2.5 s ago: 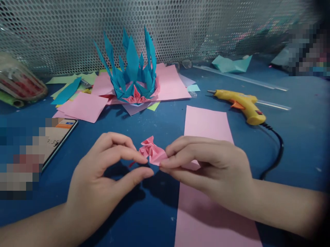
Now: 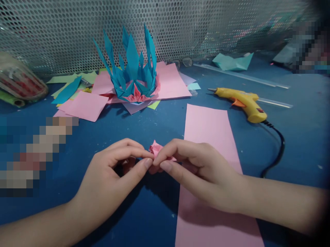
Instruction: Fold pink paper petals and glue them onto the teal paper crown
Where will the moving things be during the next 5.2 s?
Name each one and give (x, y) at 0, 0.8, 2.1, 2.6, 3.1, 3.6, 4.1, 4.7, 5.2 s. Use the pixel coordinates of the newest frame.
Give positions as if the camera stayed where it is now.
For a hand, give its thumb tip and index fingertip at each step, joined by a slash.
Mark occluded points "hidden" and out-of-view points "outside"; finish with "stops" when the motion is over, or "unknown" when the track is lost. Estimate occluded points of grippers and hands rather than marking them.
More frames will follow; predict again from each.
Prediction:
pink folded paper petal: (157, 152) (157, 152) (152, 154) (151, 152) (153, 152) (150, 157) (150, 161) (153, 181) (153, 178)
left hand: (165, 160)/(173, 168) (165, 163)/(165, 175) (165, 169)/(169, 180) (163, 169)/(169, 177) (166, 167)/(173, 172) (162, 174)/(168, 185) (169, 169)/(165, 157) (175, 175)/(181, 184) (175, 170)/(181, 176)
right hand: (180, 164)/(176, 170) (181, 166)/(170, 171) (178, 166)/(175, 167) (178, 162)/(175, 168) (180, 161)/(179, 171) (179, 164)/(174, 176) (181, 164)/(179, 177) (184, 174)/(182, 181) (186, 169)/(184, 177)

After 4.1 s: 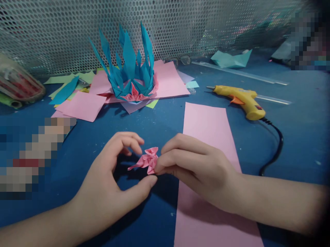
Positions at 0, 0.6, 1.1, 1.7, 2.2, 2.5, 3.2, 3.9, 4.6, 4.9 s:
pink folded paper petal: (147, 161) (151, 181) (151, 178) (149, 167) (150, 167) (150, 168) (150, 168) (150, 171) (149, 171) (147, 173)
left hand: (167, 168)/(163, 157) (173, 174)/(178, 184) (173, 169)/(179, 175) (169, 160)/(173, 163) (170, 161)/(174, 167) (175, 161)/(175, 165) (170, 161)/(173, 168) (174, 165)/(176, 170) (174, 167)/(175, 172) (173, 169)/(172, 172)
right hand: (179, 163)/(176, 177) (182, 173)/(179, 180) (183, 168)/(181, 177) (183, 162)/(178, 170) (184, 159)/(179, 169) (185, 166)/(182, 174) (181, 166)/(184, 169) (183, 166)/(199, 174) (186, 163)/(202, 181) (191, 166)/(202, 191)

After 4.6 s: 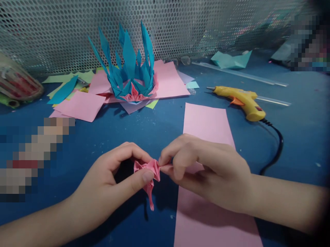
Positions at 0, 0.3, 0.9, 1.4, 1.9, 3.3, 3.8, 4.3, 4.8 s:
pink folded paper petal: (148, 174) (145, 175) (148, 166) (140, 167) (146, 167) (134, 167) (125, 164) (109, 148) (116, 140)
teal paper crown: (128, 72) (128, 72) (128, 72) (128, 72) (128, 72) (128, 72) (103, 69) (119, 80) (138, 80)
left hand: (174, 169)/(174, 174) (173, 171)/(171, 174) (169, 170)/(168, 172) (158, 167)/(151, 172) (155, 168)/(159, 189) (168, 179)/(152, 175) (158, 165)/(144, 166) (144, 148)/(135, 158) (153, 149)/(147, 130)
right hand: (186, 165)/(202, 184) (191, 169)/(203, 194) (177, 173)/(188, 170) (178, 175)/(177, 185) (168, 176)/(174, 150) (170, 159)/(170, 158) (144, 90)/(150, 85) (187, 87)/(189, 92) (219, 82)/(226, 70)

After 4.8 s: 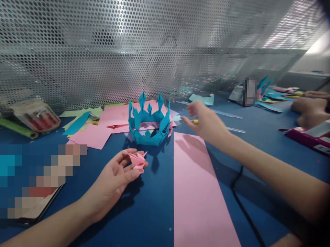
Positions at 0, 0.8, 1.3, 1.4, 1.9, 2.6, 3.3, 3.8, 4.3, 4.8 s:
pink folded paper petal: (138, 161) (146, 161) (144, 162) (144, 162) (145, 162) (145, 163) (146, 162) (145, 163) (144, 161) (143, 160)
yellow hot glue gun: (202, 124) (223, 110) (227, 141) (214, 150) (196, 150) (192, 150) (191, 153) stops
left hand: (162, 166)/(156, 154) (164, 160)/(163, 163) (165, 165)/(161, 167) (165, 166)/(160, 168) (167, 168)/(159, 172) (168, 166)/(159, 171) (168, 166)/(158, 173) (168, 167)/(158, 173) (168, 165)/(155, 173) (165, 163)/(162, 163)
right hand: (201, 120)/(204, 113) (227, 118)/(225, 116) (207, 147)/(223, 142) (203, 152)/(216, 148) (195, 152)/(205, 151) (201, 154)/(205, 153) (199, 154)/(203, 153) (198, 155)/(201, 153) (199, 155)/(198, 153) (201, 156)/(196, 157)

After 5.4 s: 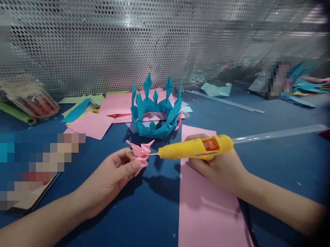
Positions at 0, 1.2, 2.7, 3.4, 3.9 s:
yellow hot glue gun: (195, 148) (201, 151) (197, 149) (197, 147) (198, 145)
right hand: (210, 154)/(203, 151) (205, 156)/(210, 152) (208, 155)/(204, 148) (208, 154)/(205, 149) (210, 153)/(205, 145)

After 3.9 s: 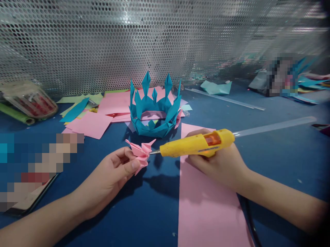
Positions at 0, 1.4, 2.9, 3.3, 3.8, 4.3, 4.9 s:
pink folded paper petal: (141, 153) (143, 155) (149, 165) (148, 163) stops
yellow hot glue gun: (197, 143) (199, 146) (204, 152) (205, 152) stops
left hand: (166, 159)/(161, 159) (168, 160)/(162, 161) (174, 171)/(166, 172) (174, 171)/(164, 173) (173, 171)/(162, 174) (173, 169)/(161, 173) (173, 168)/(166, 170)

